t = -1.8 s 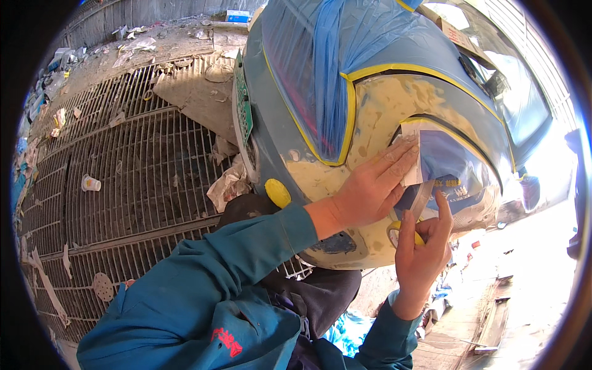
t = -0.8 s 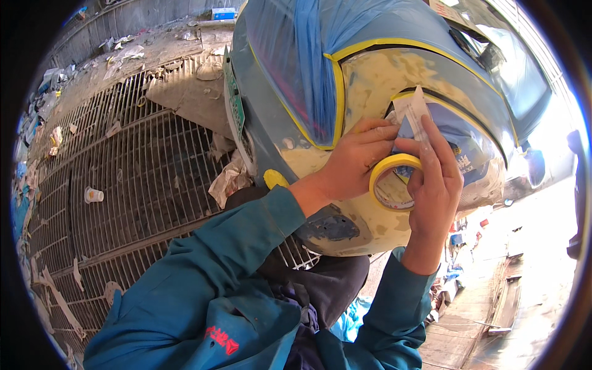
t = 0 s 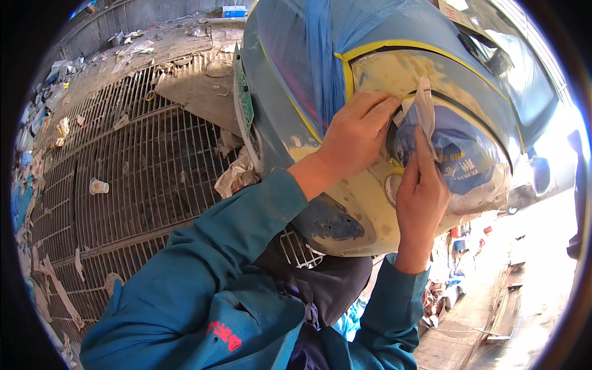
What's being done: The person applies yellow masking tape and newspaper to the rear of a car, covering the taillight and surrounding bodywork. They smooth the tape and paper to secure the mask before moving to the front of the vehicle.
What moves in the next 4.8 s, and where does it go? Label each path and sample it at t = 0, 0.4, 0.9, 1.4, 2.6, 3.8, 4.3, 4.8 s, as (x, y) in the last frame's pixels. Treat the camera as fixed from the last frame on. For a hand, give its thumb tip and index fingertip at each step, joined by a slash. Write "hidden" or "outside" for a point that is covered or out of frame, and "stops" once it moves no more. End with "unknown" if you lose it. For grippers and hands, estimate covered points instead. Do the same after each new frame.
yellow masking tape roll: (396, 187) (394, 183) (394, 185) (394, 186) (393, 185) (370, 188) (373, 187) (375, 186)
left hand: (382, 115)/(397, 99) (388, 113)/(400, 100) (392, 110)/(400, 102) (392, 114)/(399, 104) (382, 118)/(397, 96) (405, 124)/(433, 101) (411, 112)/(428, 94) (412, 124)/(423, 124)
right hand: (415, 156)/(417, 127) (417, 156)/(419, 130) (417, 157)/(419, 131) (417, 158)/(419, 132) (415, 156)/(417, 130) (389, 160)/(413, 134) (396, 158)/(414, 130) (405, 151)/(416, 126)

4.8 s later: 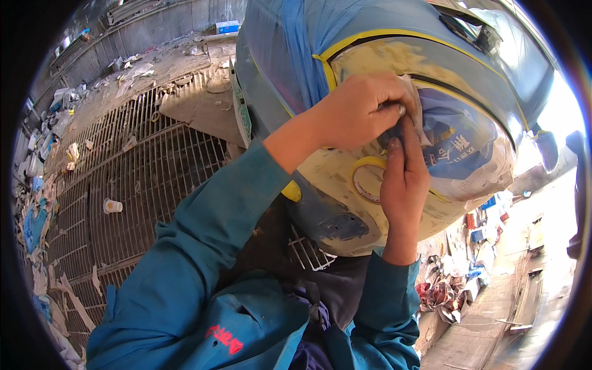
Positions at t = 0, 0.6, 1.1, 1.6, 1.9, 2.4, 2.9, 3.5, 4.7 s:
yellow masking tape roll: (370, 179) (363, 184) (345, 179) (353, 177) (360, 160) (364, 161) (368, 157) (328, 201) (309, 229)
blue and white newspaper sheet: (457, 143) (453, 139) (453, 142) (454, 141) (454, 139) (452, 141) (453, 142) (427, 160) (427, 160)
left hand: (398, 112)/(410, 110) (400, 122)/(408, 101) (402, 121)/(408, 101) (398, 102)/(408, 101) (383, 88)/(391, 85) (344, 160)/(353, 144) (343, 152)/(356, 136) (309, 199)/(319, 175) (300, 214)/(308, 198)
right hand: (396, 140)/(405, 114) (392, 147)/(381, 144) (365, 147)/(359, 142) (383, 148)/(379, 126) (388, 132)/(393, 107) (392, 137)/(393, 112) (393, 148)/(383, 122) (345, 227)/(327, 214) (309, 253)/(303, 246)

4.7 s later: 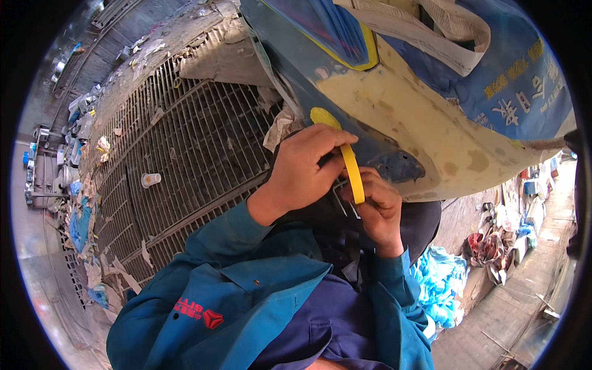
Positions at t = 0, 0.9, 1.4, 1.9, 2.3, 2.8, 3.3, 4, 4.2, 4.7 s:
yellow masking tape roll: (352, 173) (343, 171) (339, 169) (346, 173) (342, 173) (349, 177) (342, 177) (358, 175) stops
left hand: (339, 154)/(346, 134) (341, 155)/(343, 140) (340, 154)/(346, 159) (340, 157)/(341, 143) (340, 158)/(343, 159) (349, 162)/(347, 143) (340, 158)/(340, 158) (347, 181)/(354, 167) (348, 179)/(350, 170) (347, 173)/(348, 167)
right hand: (354, 203)/(346, 194) (355, 192)/(346, 183) (355, 193)/(344, 183) (357, 192)/(348, 182) (357, 198)/(348, 188) (359, 197)/(350, 187) (355, 202)/(344, 194) (359, 196)/(359, 186) stops

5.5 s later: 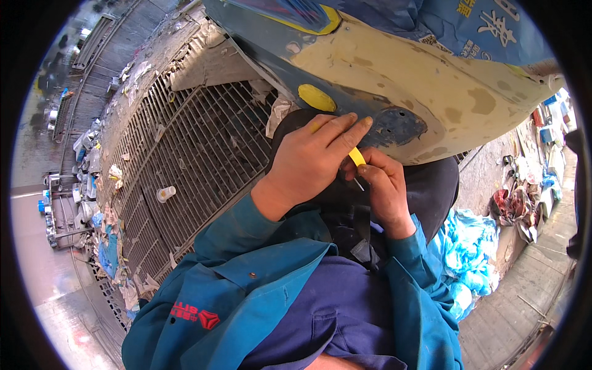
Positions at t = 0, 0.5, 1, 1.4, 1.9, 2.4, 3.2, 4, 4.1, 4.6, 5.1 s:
yellow masking tape roll: (355, 156) (355, 160) (357, 158) (357, 162) (358, 159) (346, 148) (359, 139) (358, 137) (359, 153) (367, 125) (355, 119)
left hand: (341, 146)/(367, 118) (341, 151)/(364, 120) (339, 148)/(363, 116) (342, 159)/(366, 123) (342, 155)/(364, 120) (328, 131)/(343, 100) (336, 154)/(330, 152) (341, 145)/(340, 140) (328, 112)/(322, 113) (333, 120)/(341, 109) (339, 134)/(338, 122)
right hand: (361, 168)/(345, 166) (360, 172)/(345, 171) (363, 171)/(346, 172) (361, 173)/(346, 176) (362, 170)/(344, 173) (353, 172)/(341, 151) (347, 167)/(345, 147) (351, 164)/(356, 140) (364, 160)/(371, 137) (386, 148)/(395, 120) (363, 154)/(374, 120)

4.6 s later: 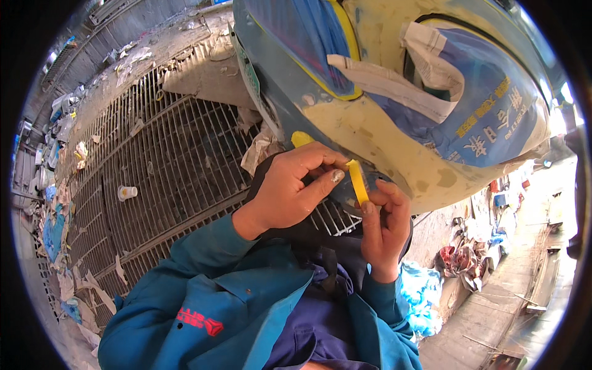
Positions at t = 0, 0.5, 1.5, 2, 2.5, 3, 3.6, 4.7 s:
yellow masking tape roll: (358, 183) (350, 176) (345, 196) (346, 207) (348, 212) (344, 215) (345, 213) (340, 197)
left hand: (335, 174)/(342, 166) (337, 186)/(341, 177) (336, 203)/(344, 194) (337, 210)/(344, 203) (336, 210)/(344, 200) (334, 210)/(336, 203) (331, 207)/(339, 199) (326, 207)/(330, 199)
right hand: (366, 203)/(379, 183) (347, 205)/(362, 180) (345, 222)/(350, 202) (345, 228)/(348, 210) (347, 229)/(350, 208) (346, 231)/(345, 211) (347, 231)/(347, 210) (337, 219)/(341, 204)

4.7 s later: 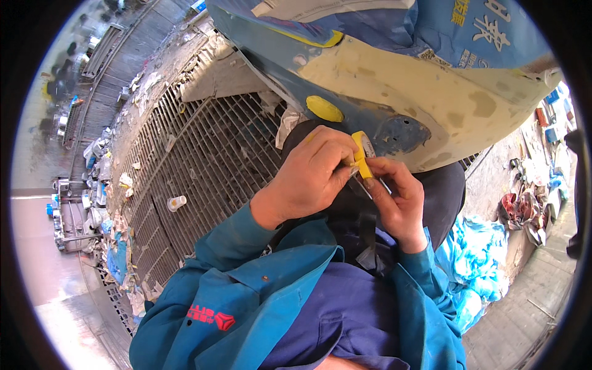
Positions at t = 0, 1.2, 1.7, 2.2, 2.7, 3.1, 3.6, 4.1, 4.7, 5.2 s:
yellow masking tape roll: (363, 154) (405, 155) (418, 35) (420, 40) (393, 28) (402, 20) (417, 47) (422, 51) (423, 53) (406, 50)
blue and white newspaper sheet: (462, 26) (462, 26) outside outside outside outside outside outside outside outside
left hand: (349, 170)/(347, 160) (368, 58)/(330, 14) outside outside outside outside outside outside outside outside
right hand: (367, 181)/(368, 162) (416, 153)/(400, 143) (429, 3)/(418, 8) (431, 11)/(422, 14) (405, 15)/(396, 23) (412, 18)/(405, 24) (429, 19)/(422, 26) (434, 23)/(428, 30) (435, 25)/(427, 33) (417, 27)/(408, 35)

